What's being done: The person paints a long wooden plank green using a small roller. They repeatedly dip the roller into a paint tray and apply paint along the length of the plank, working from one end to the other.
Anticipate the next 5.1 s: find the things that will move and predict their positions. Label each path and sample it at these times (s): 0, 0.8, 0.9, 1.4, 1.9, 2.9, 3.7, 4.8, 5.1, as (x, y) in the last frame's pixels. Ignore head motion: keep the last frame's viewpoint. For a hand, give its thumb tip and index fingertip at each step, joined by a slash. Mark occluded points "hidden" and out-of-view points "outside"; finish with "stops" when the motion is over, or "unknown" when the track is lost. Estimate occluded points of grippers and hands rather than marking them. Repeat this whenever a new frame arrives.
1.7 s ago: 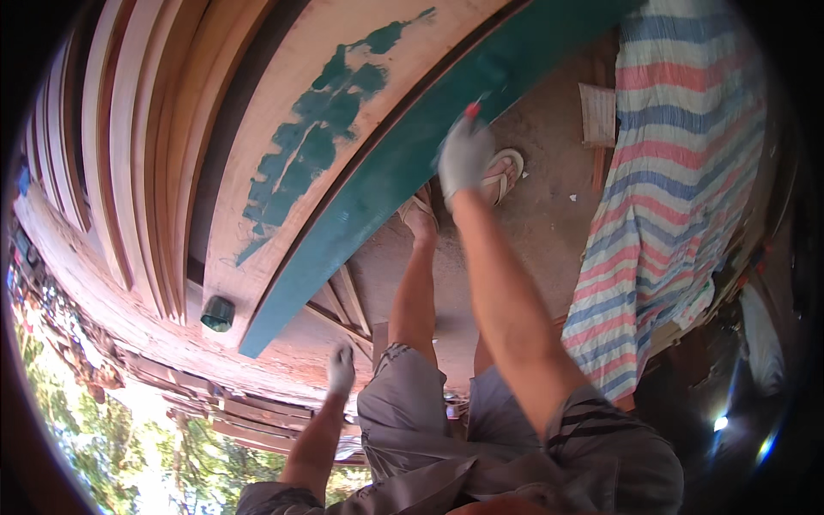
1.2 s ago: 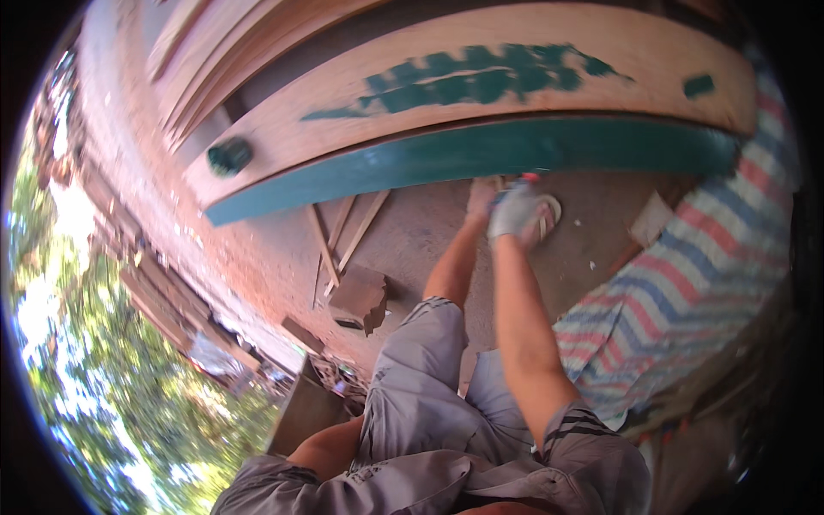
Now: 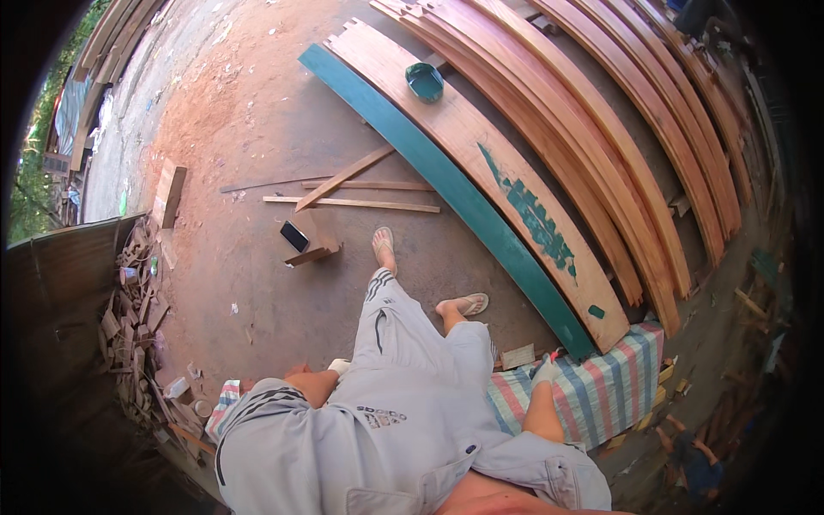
small paint roller with red handle: (547, 357) (503, 220) (491, 204) (445, 143) (442, 119) (443, 101) (359, 90) (331, 82) (321, 89)
octagonal green paint container: (425, 82) (425, 82) (425, 82) (425, 82) (425, 82) (403, 88) (322, 80) (324, 82) (314, 87)
left hand: (360, 363)/(356, 367) (312, 298)/(314, 307) (307, 286)/(309, 296) (269, 213)/(270, 217) (274, 113)/(276, 114) (341, 123)/(343, 127) (305, 139)/(307, 140) (324, 101)/(324, 100) (324, 103)/(329, 103)
right hand: (549, 349)/(545, 353) (495, 222)/(494, 232) (487, 209)/(487, 219) (437, 156)/(438, 164) (425, 124)/(424, 127) (423, 109)/(426, 109) (342, 100)/(346, 99) (332, 87)/(336, 86) (330, 89)/(334, 94)

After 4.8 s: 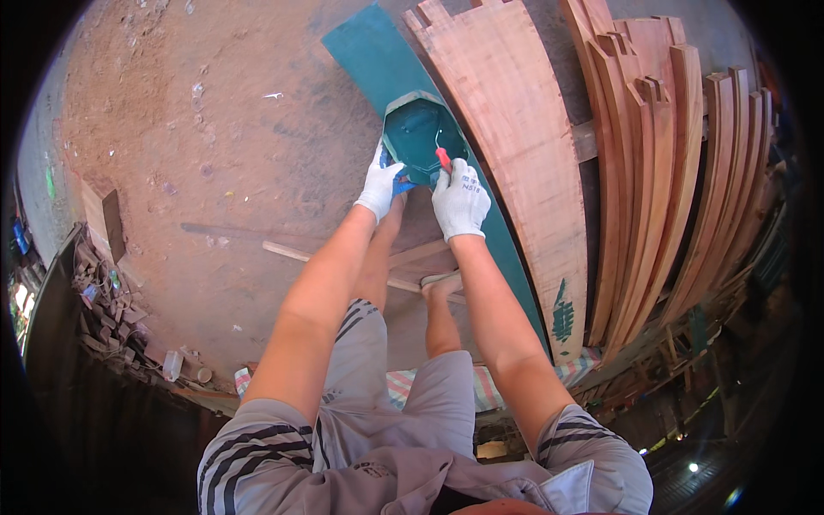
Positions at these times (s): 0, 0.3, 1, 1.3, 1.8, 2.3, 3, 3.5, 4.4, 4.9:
small paint roller with red handle: (438, 145) (411, 158) (453, 183) (504, 178) (523, 148) (535, 175) (539, 187) (483, 50) (544, 223) (537, 152)
octagonal green paint container: (421, 136) (397, 141) (423, 143) (439, 133) (420, 132) (415, 134) (423, 132) stops
left hand: (405, 161)/(394, 136) (400, 161)/(403, 147) (390, 160)/(385, 138) (400, 148)/(394, 124) (382, 146)/(374, 123) (380, 151)/(369, 130) (391, 153)/(395, 140) (415, 221)/(413, 214) (472, 317)/(465, 310) (428, 253)/(428, 247)
right hand: (441, 170)/(450, 168) (438, 180)/(441, 187) (474, 202)/(466, 205) (523, 205)/(509, 205) (532, 175)/(535, 165) (542, 202)/(544, 190) (543, 210)/(547, 200) (503, 84)/(505, 73) (545, 245)/(549, 236) (543, 178)/(545, 169)

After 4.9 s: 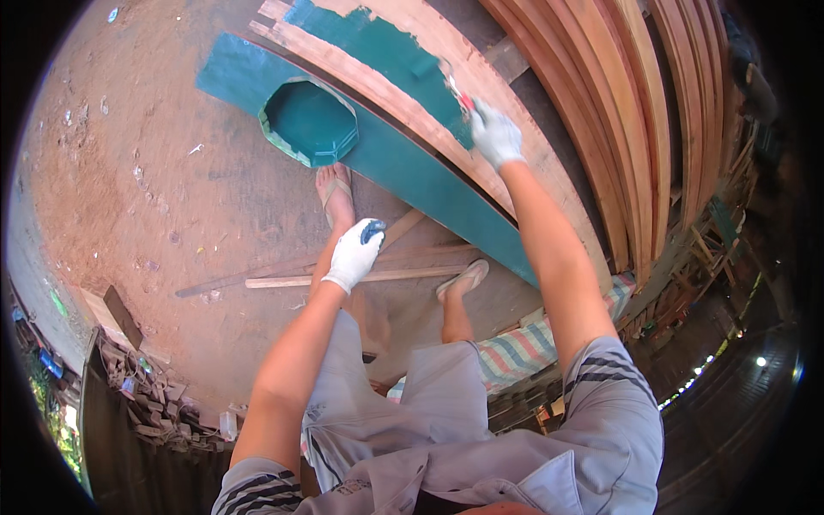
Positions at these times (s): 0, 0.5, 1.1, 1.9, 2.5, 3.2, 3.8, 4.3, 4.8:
small paint roller with red handle: (455, 88) (465, 90) (464, 78) (370, 23) (365, 34) (306, 2) outside outside outside
left hand: (381, 235)/(381, 229) (393, 262)/(389, 255) (496, 258)/(493, 252) (517, 263)/(516, 251) (520, 259)/(519, 244) stops
right hand: (472, 111)/(474, 101) (483, 116)/(486, 106) (477, 97)/(479, 85) (393, 40)/(393, 28) (387, 51)/(389, 36) (332, 18)/(334, 3) outside outside outside

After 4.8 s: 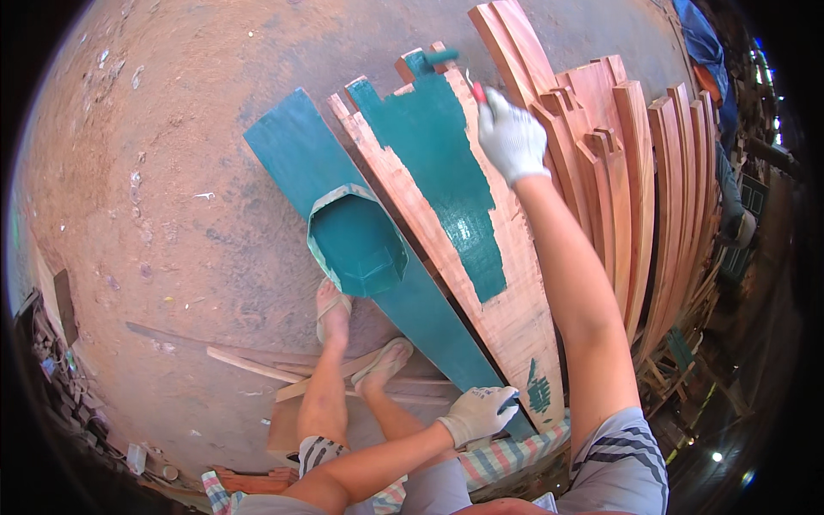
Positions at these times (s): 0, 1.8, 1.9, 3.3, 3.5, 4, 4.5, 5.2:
small paint roller with red handle: (470, 81) (442, 182) (428, 165) (396, 125) (395, 134) (377, 109) (407, 160) (406, 112)
right hand: (483, 106)/(487, 96) (463, 213)/(464, 195) (448, 194)/(449, 175) (412, 155)/(417, 135) (410, 163)/(413, 142) (391, 136)/(396, 120) (426, 187)/(424, 166) (424, 135)/(426, 121)

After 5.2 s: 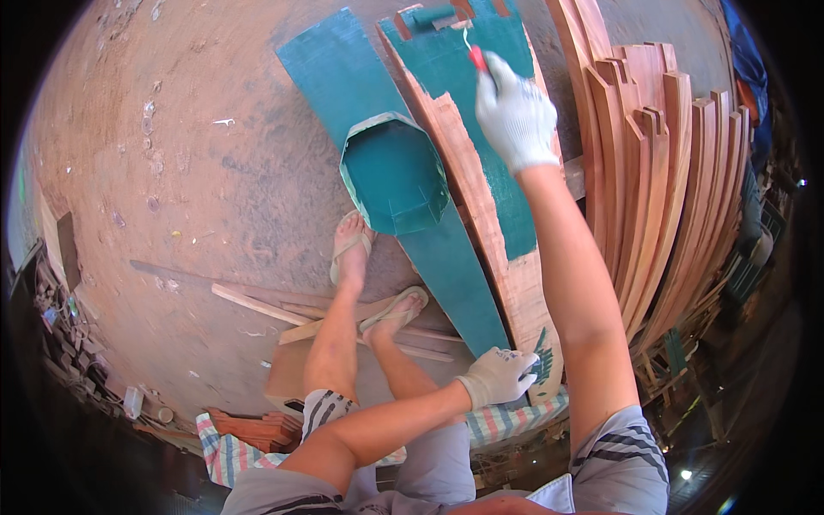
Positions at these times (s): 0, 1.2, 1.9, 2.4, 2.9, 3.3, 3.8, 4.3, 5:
small paint roller with red handle: (469, 46) (510, 92) (508, 9) (532, 5) (530, 21) (525, 126) (517, 202) (462, 100) (458, 88)
right hand: (486, 73)/(487, 60) (525, 114)/(526, 103) (528, 23)/(526, 29) (547, 21)/(546, 19) (546, 38)/(541, 39) (538, 156)/(538, 144) (524, 223)/(526, 202) (475, 132)/(474, 111) (470, 118)/(474, 104)

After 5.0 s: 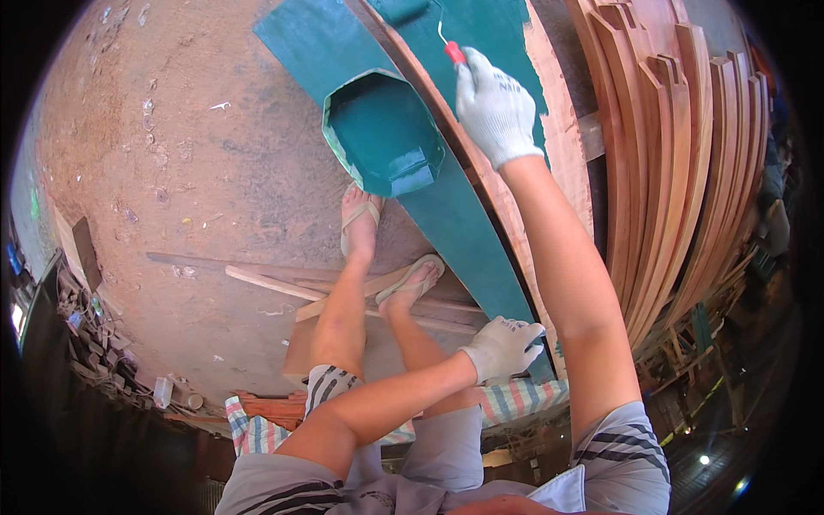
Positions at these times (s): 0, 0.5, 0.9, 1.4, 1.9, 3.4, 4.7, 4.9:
small paint roller with red handle: (444, 39) (506, 159) (541, 261) (529, 189) (555, 112) (552, 295) (395, 137) (423, 138)
left hand: (537, 348)/(533, 336) (537, 348)/(536, 332) (531, 355)/(529, 343) (521, 357)/(518, 344) (519, 366)/(516, 352) (466, 363)/(459, 356) (382, 392)/(377, 383) (365, 407)/(361, 400)
right hand: (461, 68)/(465, 53) (515, 187)/(518, 169) (546, 280)/(551, 267) (537, 208)/(536, 201) (566, 134)/(561, 138) (550, 314)/(552, 310) (410, 145)/(423, 141) (447, 161)/(453, 160)

